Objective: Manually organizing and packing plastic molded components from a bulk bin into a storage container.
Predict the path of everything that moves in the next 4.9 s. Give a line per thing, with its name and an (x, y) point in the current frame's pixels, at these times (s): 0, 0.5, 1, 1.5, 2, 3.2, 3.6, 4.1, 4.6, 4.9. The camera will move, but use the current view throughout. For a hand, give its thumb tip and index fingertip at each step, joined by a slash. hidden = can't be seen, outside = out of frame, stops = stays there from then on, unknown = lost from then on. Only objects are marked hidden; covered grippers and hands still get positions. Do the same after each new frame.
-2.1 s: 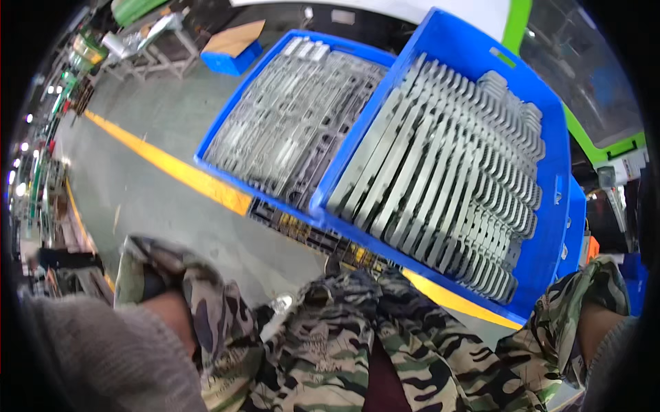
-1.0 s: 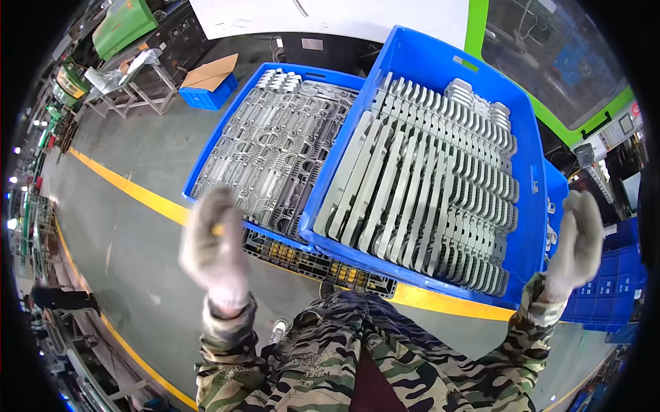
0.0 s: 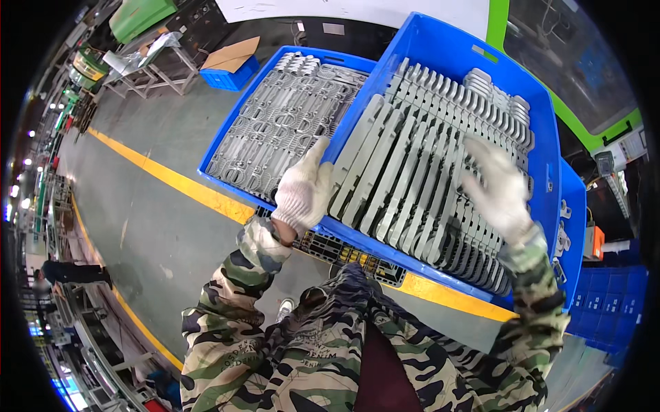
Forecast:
blue crate of neatly packed grey parts: (438, 165) (441, 160) (438, 165) (427, 165) (418, 154) (450, 174) (446, 169) (447, 160) (444, 165) (443, 168)
left hand: (329, 165)/(325, 139) (336, 162)/(329, 144) (342, 164)/(337, 145) (342, 169)/(337, 150) (339, 171)/(333, 146) (353, 174)/(341, 155) (354, 157)/(353, 136) (360, 169)/(347, 150) (348, 158)/(342, 149) (355, 157)/(346, 149)
right hand: (467, 173)/(472, 145) (372, 167)/(364, 148) (382, 155)/(369, 143) (406, 121)/(385, 122) (394, 142)/(386, 139) (376, 109)/(388, 104) (370, 110)/(378, 112) (375, 110)/(384, 112) (384, 129)/(388, 108) (389, 121)/(391, 104)

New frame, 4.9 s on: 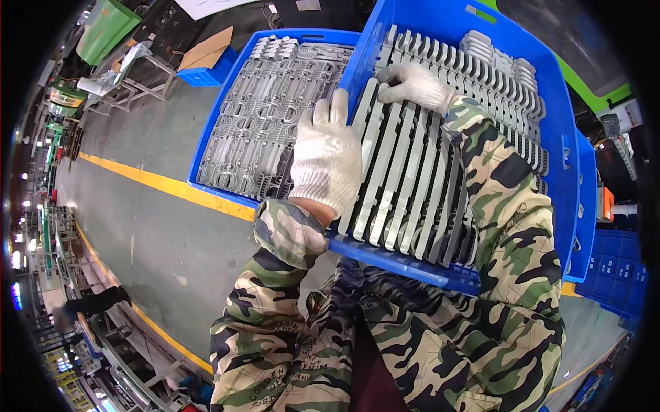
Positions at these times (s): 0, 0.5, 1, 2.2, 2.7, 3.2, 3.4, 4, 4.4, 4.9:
left hand: (354, 143)/(342, 135) (344, 145)/(340, 129) (346, 149)/(338, 142) (337, 130)/(333, 96) (347, 135)/(345, 129) (352, 127)/(352, 114) (350, 126)/(353, 103) (348, 119)/(340, 101) (345, 119)/(337, 98) (345, 118)/(335, 91)
right hand: (384, 97)/(383, 79) (380, 133)/(375, 122) (365, 153)/(362, 143) (369, 133)/(379, 77) (377, 106)/(388, 77) (372, 104)/(388, 71) (400, 77)/(419, 54) (441, 165)/(456, 187) (442, 171)/(451, 177) (445, 176)/(448, 189)

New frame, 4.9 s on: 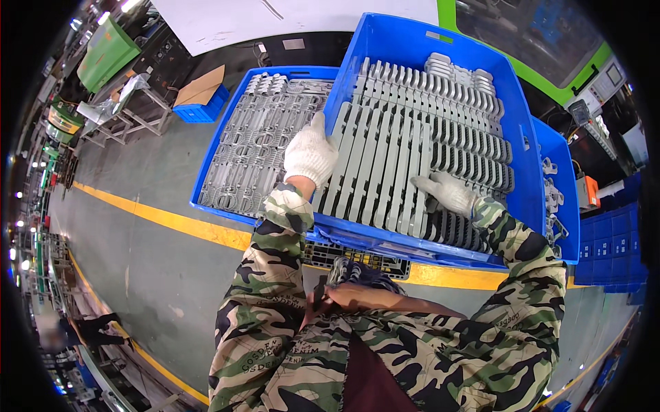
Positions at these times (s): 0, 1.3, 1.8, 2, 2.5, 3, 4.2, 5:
blue crate of neatly packed grey parts: (421, 146) (419, 146) (421, 150) (422, 152) (413, 152) (405, 148) stops
left hand: (327, 136)/(319, 115) (323, 136)/(321, 119) (321, 138)/(320, 124) (316, 140)/(315, 120) (301, 136)/(301, 116) (283, 127)/(286, 108) (303, 125)/(304, 108) (303, 126)/(297, 107)
right hand: (416, 177)/(422, 192) (525, 164)/(540, 162) (525, 164)/(543, 161) (522, 164)/(538, 165) (517, 162)/(532, 167) (510, 159)/(522, 165) (520, 183)/(531, 167) (517, 179)/(529, 166)

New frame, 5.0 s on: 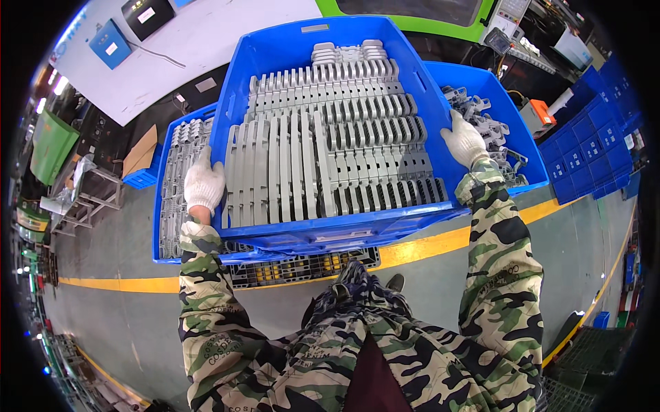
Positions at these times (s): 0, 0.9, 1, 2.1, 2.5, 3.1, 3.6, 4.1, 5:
blue crate of neatly packed grey parts: (328, 139) (317, 131) (276, 124) stops
bunch of grey molded plastic brackets: hidden hidden hidden hidden hidden hidden (463, 118) (478, 138) (486, 142)
left hand: (217, 162)/(208, 146) (395, 182)/(385, 159) (429, 182)/(420, 158) (449, 154)/(458, 141) (461, 138)/(463, 130) (463, 114)/(456, 111) (467, 129)/(457, 125) (482, 142)/(472, 135) (491, 149)/(479, 142)
right hand: (446, 130)/(456, 111) (453, 155)/(444, 154) (471, 168)/(459, 168) (494, 139)/(492, 125) (482, 132)/(479, 129) (486, 138)/(483, 136) (484, 149)/(483, 148) (496, 172)/(494, 166) (493, 170)/(492, 183)

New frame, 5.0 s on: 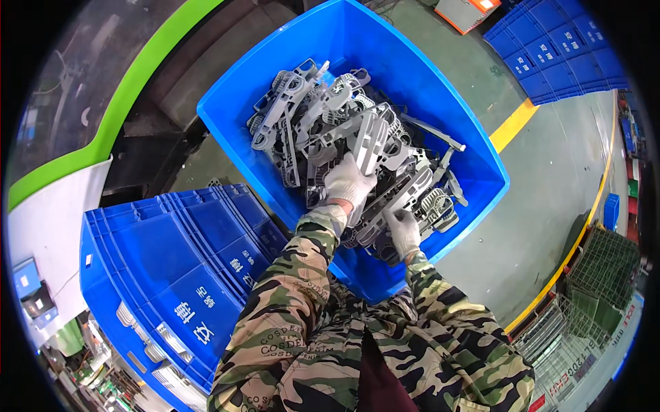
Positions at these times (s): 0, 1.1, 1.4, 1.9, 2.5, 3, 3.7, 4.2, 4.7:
bunch of grey molded plastic brackets: (365, 160) (285, 237) (282, 241) (314, 236) (361, 253) (345, 280) (336, 318) (298, 346) (294, 344)
left hand: (376, 173)/(353, 165) (273, 245)/(290, 221) (275, 241)/(289, 219) (318, 237)/(315, 226) (347, 270)/(347, 236) (341, 297)/(340, 274) (294, 345)/(319, 292) (264, 380)/(279, 326) (261, 375)/(275, 325)
right hand: (387, 209)/(396, 214) (354, 167)/(370, 169) (352, 168)/(355, 180) (375, 208)/(370, 202) (379, 250)/(358, 238) (350, 275)/(346, 257) (359, 303)/(351, 278) (413, 216)/(411, 214) (384, 207)/(380, 197)

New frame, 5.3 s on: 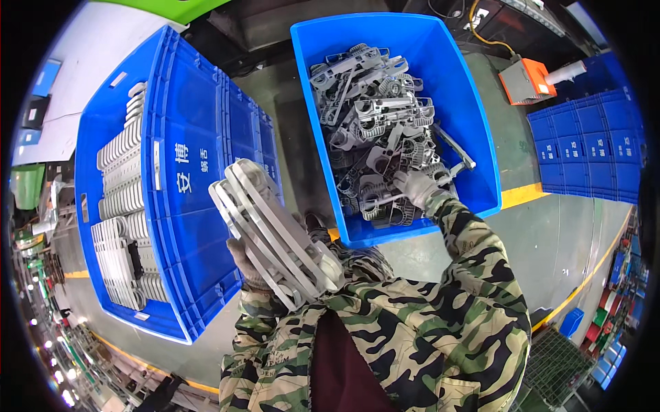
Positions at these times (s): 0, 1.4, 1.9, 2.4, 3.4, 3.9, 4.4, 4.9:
bunch of grey molded plastic brackets: (274, 235) (279, 226) (326, 211) (335, 219) (274, 273) (193, 329) (133, 293) (148, 252)
left hand: (226, 239)/(269, 206) (243, 228)/(283, 199) (264, 196)/(312, 174) (264, 203)/(315, 175) (235, 286)/(260, 247) (154, 339)/(169, 308) (92, 298)/(107, 276) (109, 236)/(123, 220)
right hand: (408, 187)/(401, 182) (396, 178)/(408, 163) (344, 206)/(353, 162) (386, 221)/(365, 193) (292, 272)/(283, 238) (195, 333)/(184, 303) (123, 285)/(123, 271) (132, 249)/(136, 236)

